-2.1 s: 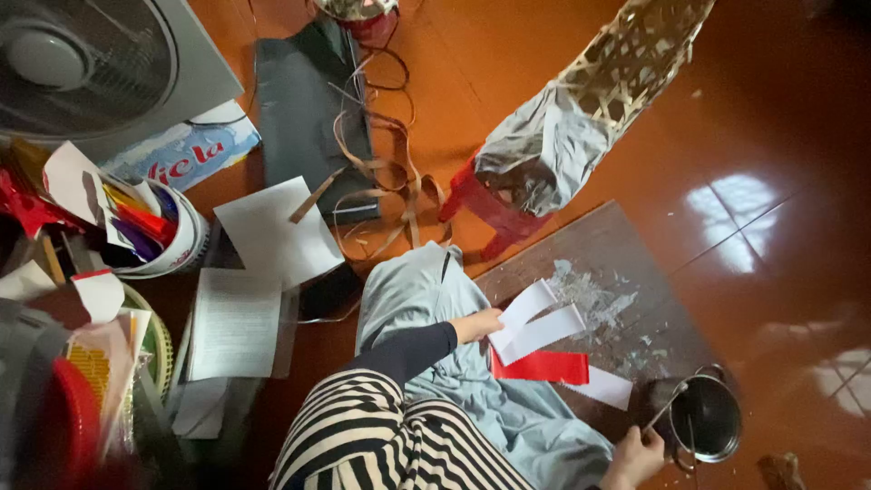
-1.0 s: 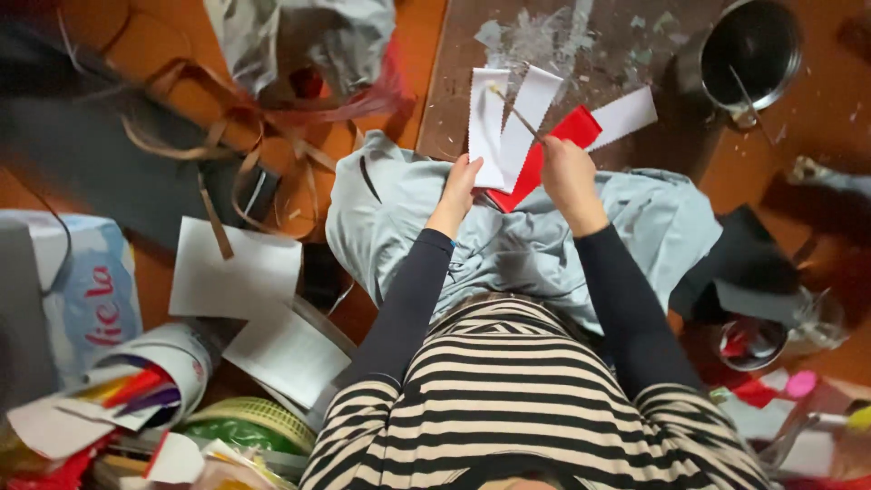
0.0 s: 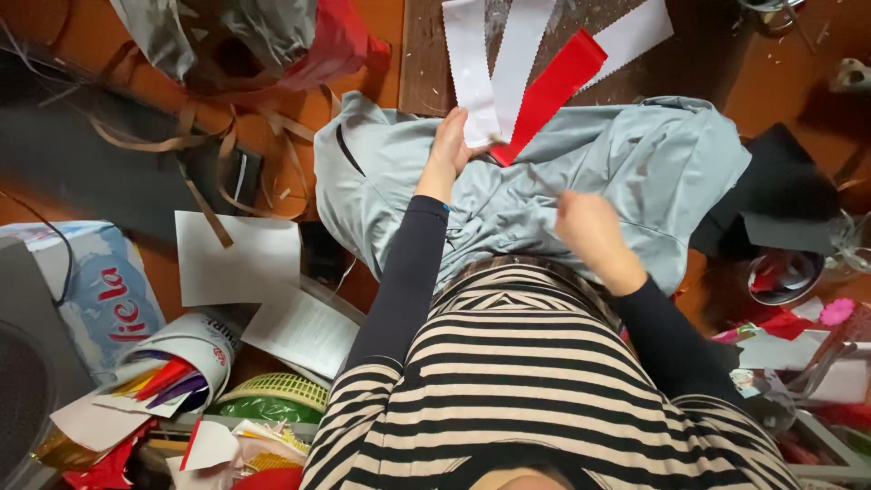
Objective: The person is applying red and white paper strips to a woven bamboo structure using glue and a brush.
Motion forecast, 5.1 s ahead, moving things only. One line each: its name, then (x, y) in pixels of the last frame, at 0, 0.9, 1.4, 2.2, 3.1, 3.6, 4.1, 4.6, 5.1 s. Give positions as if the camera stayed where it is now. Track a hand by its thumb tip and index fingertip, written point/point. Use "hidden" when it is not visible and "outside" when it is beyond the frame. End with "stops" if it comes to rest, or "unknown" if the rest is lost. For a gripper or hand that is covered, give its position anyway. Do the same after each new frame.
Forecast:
wooden glue stick: (528, 170) (518, 53) (721, 70) stops
red and white paper strip: (471, 71) (470, 85) (445, 98) (451, 152) (392, 137) (265, 65) (292, 57) (300, 65) (294, 49)
left hand: (463, 109)/(471, 101) (467, 116)/(477, 109) (456, 110)/(469, 103) (457, 144)/(451, 115) (350, 172)/(346, 150) (146, 105)/(169, 100) (156, 42)/(177, 30) (173, 40)/(194, 48) (176, 23)/(176, 17)
right hand: (559, 208)/(563, 210) (548, 79)/(551, 54) (677, 36)/(663, 27) (478, 139)/(472, 133) (465, 118)/(463, 103) (384, 17)/(376, 10) outside outside outside

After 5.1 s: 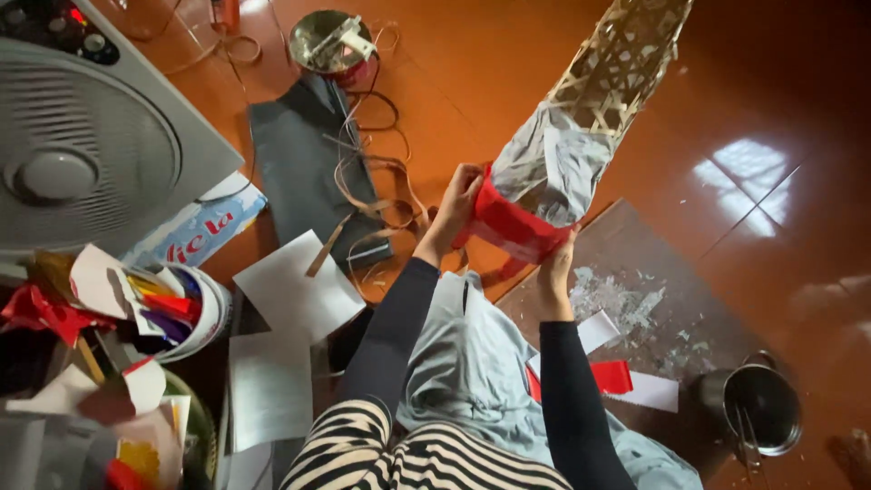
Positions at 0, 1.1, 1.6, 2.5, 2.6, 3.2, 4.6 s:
wooden glue stick: (742, 438) (742, 438) (742, 438) (731, 414) (734, 416) (709, 395) (581, 382)
red and white paper strip: (585, 336) (585, 336) (576, 332) (544, 310) (548, 312) (550, 313) (573, 340)
left hand: (482, 175)/(483, 173) (477, 187)/(495, 176) (493, 293)/(499, 288) (541, 330)/(547, 324) (541, 331)/(546, 325) (536, 334)/(544, 328) (538, 345)/(547, 351)
right hand: (577, 232)/(554, 219) (572, 236)/(588, 217) (541, 348)/(554, 344) (715, 418)/(743, 423) (721, 425)/(743, 424) (680, 398)/(674, 395) (577, 441)/(577, 419)

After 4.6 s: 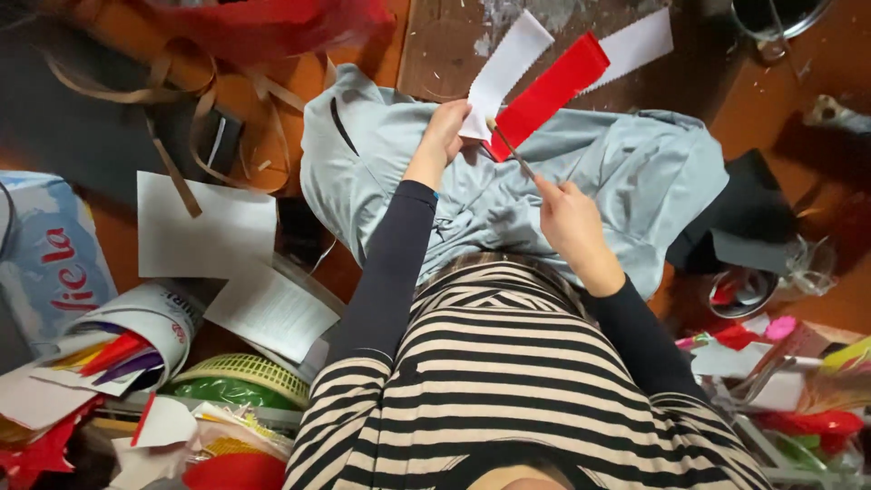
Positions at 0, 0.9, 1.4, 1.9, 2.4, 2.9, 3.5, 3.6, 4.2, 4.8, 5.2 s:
wooden glue stick: (517, 155) (563, 145) (569, 72) (727, 37) (772, 31) stops
red and white paper strip: (502, 72) (500, 73) (497, 81) (484, 86) (501, 85) (465, 104) outside outside outside outside outside
left hand: (472, 107)/(484, 104) (471, 103)/(483, 104) (474, 112)/(487, 115) (473, 106)/(485, 109) (463, 70)/(488, 82) (430, 103)/(435, 84) outside/(186, 32) outside outside outside outside
right hand: (548, 200)/(539, 178) (561, 201)/(556, 181) (547, 120)/(553, 94) (743, 33)/(729, 25) (520, 88)/(522, 78) (475, 109)/(469, 75) outside outside outside outside outside

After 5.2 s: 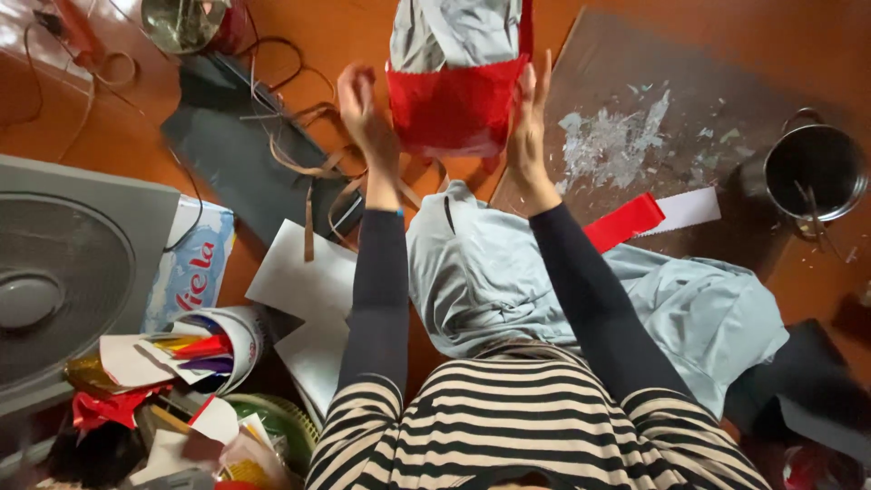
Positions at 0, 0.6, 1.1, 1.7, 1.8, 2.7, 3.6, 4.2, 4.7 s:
wooden glue stick: (812, 218) (812, 218) (812, 218) (812, 218) (812, 218) (812, 218) (737, 198) (741, 197) (626, 224)
red and white paper strip: (456, 97) (442, 97) (411, 89) stops
stack of red and white paper strips: (616, 226) (616, 226) (616, 226) (589, 232) (596, 231) (561, 209) (556, 209) (556, 206) (568, 203)
left hand: (368, 73)/(369, 55) (373, 100)/(392, 79) (333, 155)/(328, 139) (537, 211)/(540, 212) (544, 221)/(548, 210) (543, 227)/(545, 216) (536, 229)/(542, 214) (535, 211)/(538, 201) (545, 215)/(545, 199)
right hand: (525, 92)/(539, 50) (482, 104)/(510, 53) (535, 185)/(530, 191) (546, 255)/(550, 229) (558, 240)/(559, 231) (794, 208)/(823, 201) (739, 211)/(750, 217) (747, 210)/(734, 209) (651, 223)/(645, 213)

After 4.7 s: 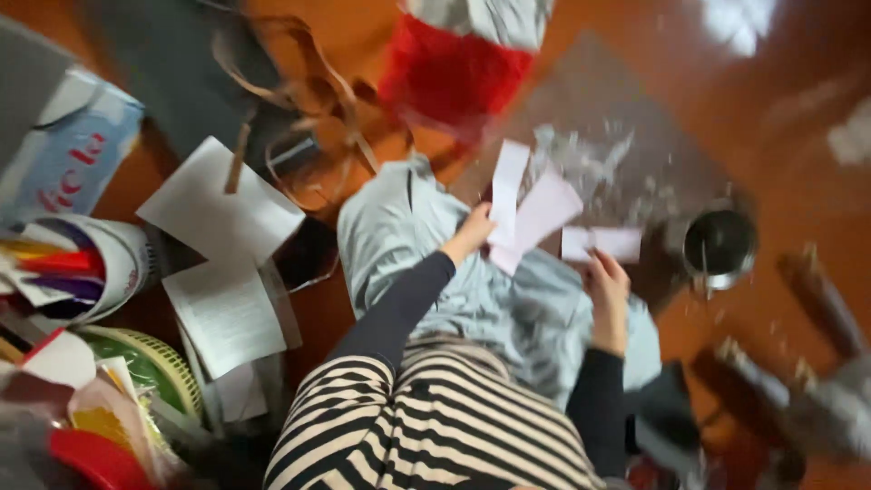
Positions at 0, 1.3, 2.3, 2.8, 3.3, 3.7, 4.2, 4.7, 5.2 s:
wooden glue stick: (596, 256) (531, 264) (654, 242) (689, 242) (712, 243) (703, 274) stops
red and white paper strip: (506, 191) (512, 188) (498, 200) (504, 196) (511, 216) (505, 222) (507, 216) (515, 213) (481, 151)
left hand: (499, 221)/(502, 207) (499, 208)/(510, 207) (494, 219)/(504, 222) (500, 203)/(513, 204) (506, 201)/(519, 200) (502, 207)/(517, 207) (498, 193)/(516, 202) (514, 227)/(526, 217) (422, 122)/(425, 118)
right hand: (591, 258)/(588, 247) (535, 316)/(535, 297) (653, 243)/(660, 241) (681, 249)/(688, 246) (699, 265)/(703, 256) (689, 275)/(684, 277) (539, 249)/(541, 234) (530, 244)/(551, 226) (552, 190)/(555, 178)

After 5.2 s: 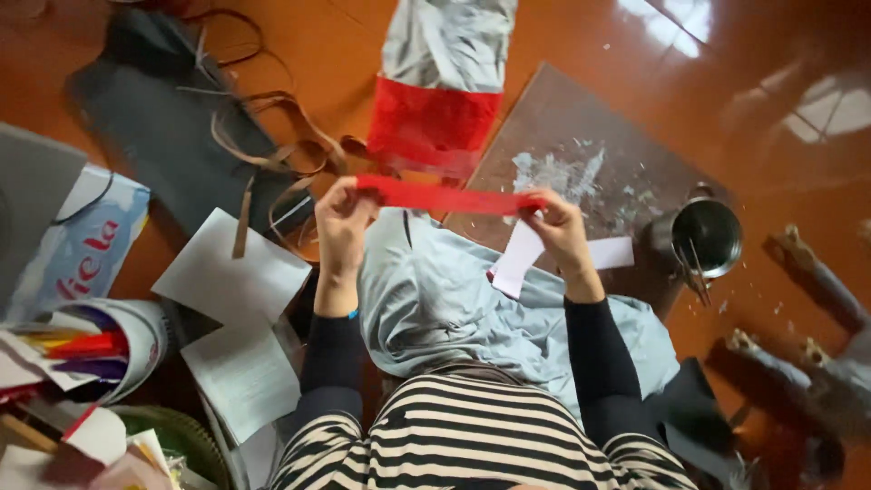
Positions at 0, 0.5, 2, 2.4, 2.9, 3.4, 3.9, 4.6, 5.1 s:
wooden glue stick: (697, 269) (697, 269) (697, 269) (697, 269) (697, 269) (697, 269) (697, 269) (681, 215) (657, 210)
stack of red and white paper strips: (519, 256) (519, 256) (519, 256) (519, 256) (519, 256) (519, 256) (521, 216) stops
red and white paper strip: (446, 197) (437, 86) (442, 94) (439, 85) (436, 90) (435, 92) (400, 62) stops
left hand: (377, 191)/(378, 186) (313, 35)/(327, 74) (340, 91)/(339, 92) (345, 105)/(347, 95) (342, 98)/(356, 94) (353, 104)/(363, 84) (468, 223)/(467, 213) (485, 230)/(488, 228) (491, 219)/(487, 217)
right hand: (520, 218)/(519, 206) (523, 88)/(497, 103) (498, 114)/(507, 82) (491, 108)/(497, 71) (496, 113)/(490, 78) (485, 125)/(481, 94) (493, 248)/(493, 242) (684, 226)/(684, 232) (643, 233)/(637, 229)

